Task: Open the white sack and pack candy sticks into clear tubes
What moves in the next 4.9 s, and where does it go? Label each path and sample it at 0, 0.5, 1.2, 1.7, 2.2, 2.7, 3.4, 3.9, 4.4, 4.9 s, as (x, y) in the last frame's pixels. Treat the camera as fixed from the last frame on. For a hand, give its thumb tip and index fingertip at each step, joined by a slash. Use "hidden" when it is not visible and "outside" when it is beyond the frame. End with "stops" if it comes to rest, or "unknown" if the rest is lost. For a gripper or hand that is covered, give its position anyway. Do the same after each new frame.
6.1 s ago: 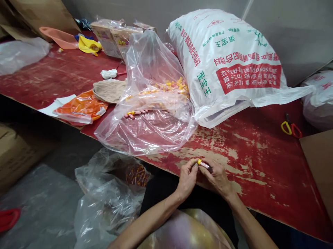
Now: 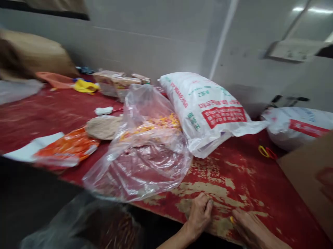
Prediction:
pink candy stick with yellow cap: hidden hidden (175, 219) outside hidden hidden hidden hidden hidden hidden
pink candy stick with yellow cap: hidden hidden hidden hidden hidden (135, 154) (186, 174) (199, 187) (208, 200) (194, 202)
clear plastic tube: hidden hidden hidden hidden hidden hidden (208, 179) (205, 190) (212, 201) (199, 204)
left hand: (210, 202)/(211, 212) (213, 206)/(214, 208) (177, 219)/(180, 219) (112, 243)/(109, 239) (126, 153)/(128, 153) (135, 156)/(135, 152) (188, 175)/(183, 174) (197, 187)/(197, 185) (205, 202)/(211, 202) (203, 200)/(208, 199)

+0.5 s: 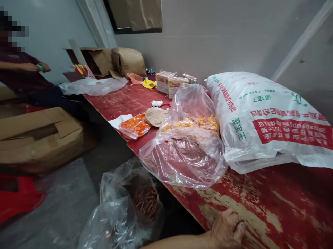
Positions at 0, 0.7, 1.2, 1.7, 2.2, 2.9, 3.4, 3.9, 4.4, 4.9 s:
pink candy stick with yellow cap: hidden (198, 215) (147, 208) hidden hidden hidden hidden hidden hidden hidden
pink candy stick with yellow cap: hidden hidden hidden hidden (173, 143) (219, 180) (230, 200) (238, 218) (221, 211) (206, 205)
clear plastic tube: hidden hidden hidden hidden hidden (243, 196) (236, 206) (243, 223) (227, 216) (213, 211)
left hand: (242, 228)/(243, 232) (201, 216)/(203, 219) (148, 202)/(146, 198) (167, 140)/(167, 140) (173, 144)/(173, 141) (221, 182)/(214, 178) (228, 199)/(227, 196) (234, 219)/(242, 223) (231, 216)/(238, 218) (208, 205)/(206, 202)

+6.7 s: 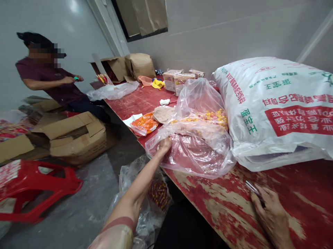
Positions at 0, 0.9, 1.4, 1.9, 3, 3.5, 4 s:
pink candy stick with yellow cap: hidden (223, 190) (235, 209) (251, 227) (246, 232) (215, 227) (205, 220)
clear plastic tube: (253, 189) (236, 205) (242, 215) (257, 235) (252, 238) (221, 234) (210, 225)
left hand: (172, 134)/(171, 135) (222, 189)/(218, 183) (233, 207)/(236, 205) (249, 231)/(260, 233) (227, 218)/(231, 211) (215, 224)/(214, 221) (205, 218)/(206, 214)
right hand: (254, 194)/(254, 185) (240, 213)/(235, 199) (241, 218)/(236, 207) (258, 235)/(250, 224) (251, 241)/(243, 229) (261, 248)/(250, 226) (246, 236)/(239, 232)

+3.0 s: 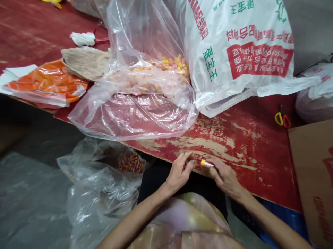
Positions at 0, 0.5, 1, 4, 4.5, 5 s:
pink candy stick with yellow cap: (206, 164) (185, 172) (177, 171) hidden hidden hidden
clear plastic tube: (210, 165) (190, 174) (181, 173) hidden hidden hidden
pink candy stick with yellow cap: hidden hidden hidden hidden (131, 104) (157, 126)
left hand: (193, 162)/(196, 155) (185, 170)/(184, 167) (176, 170)/(176, 167) (134, 94)/(135, 94) (131, 105)/(135, 105) (158, 126)/(155, 123)
right hand: (209, 168)/(204, 163) (213, 167)/(207, 157) (205, 165)/(200, 164) (228, 174)/(226, 176) (235, 97)/(236, 94) (236, 98)/(238, 97)

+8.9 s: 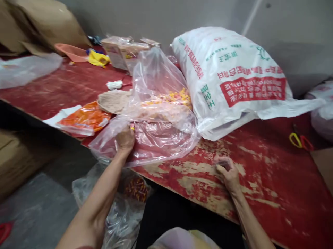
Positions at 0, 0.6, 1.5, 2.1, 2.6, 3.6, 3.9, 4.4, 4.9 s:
pink candy stick with yellow cap: (132, 127) (136, 127) (207, 180) (223, 188) (213, 185) hidden hidden hidden hidden
clear plastic tube: (221, 163) (222, 167) (212, 183) (215, 185) (217, 188) hidden hidden hidden hidden
left hand: (134, 128)/(132, 128) (136, 127)/(134, 127) (206, 182)/(207, 177) (198, 179)/(204, 173) (201, 178)/(202, 170) (133, 164)/(137, 160) (150, 127)/(154, 123) (154, 116)/(155, 116) (151, 120)/(152, 121)
right hand: (218, 164)/(219, 160) (220, 166)/(221, 162) (210, 186)/(207, 179) (225, 189)/(225, 192) (214, 187)/(211, 186) unknown

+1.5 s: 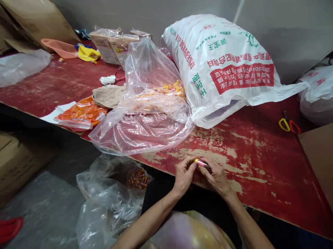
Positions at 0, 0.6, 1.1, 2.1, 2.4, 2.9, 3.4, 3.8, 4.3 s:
pink candy stick with yellow cap: (199, 162) (215, 170) (204, 167) hidden hidden hidden hidden hidden hidden
pink candy stick with yellow cap: hidden hidden hidden hidden hidden hidden hidden (178, 145) (197, 163)
clear plastic tube: hidden hidden hidden hidden (211, 141) (211, 137) (211, 139) (202, 149) (204, 166)
left hand: (197, 163)/(199, 160) (191, 162)/(196, 157) (193, 160)/(194, 154) (129, 151)/(133, 149) (144, 119)/(148, 115) (148, 108)/(148, 108) (144, 112)/(146, 112) (175, 144)/(173, 142) (195, 160)/(194, 161)
right hand: (201, 167)/(198, 161) (217, 170)/(216, 173) (205, 168)/(202, 168) unknown

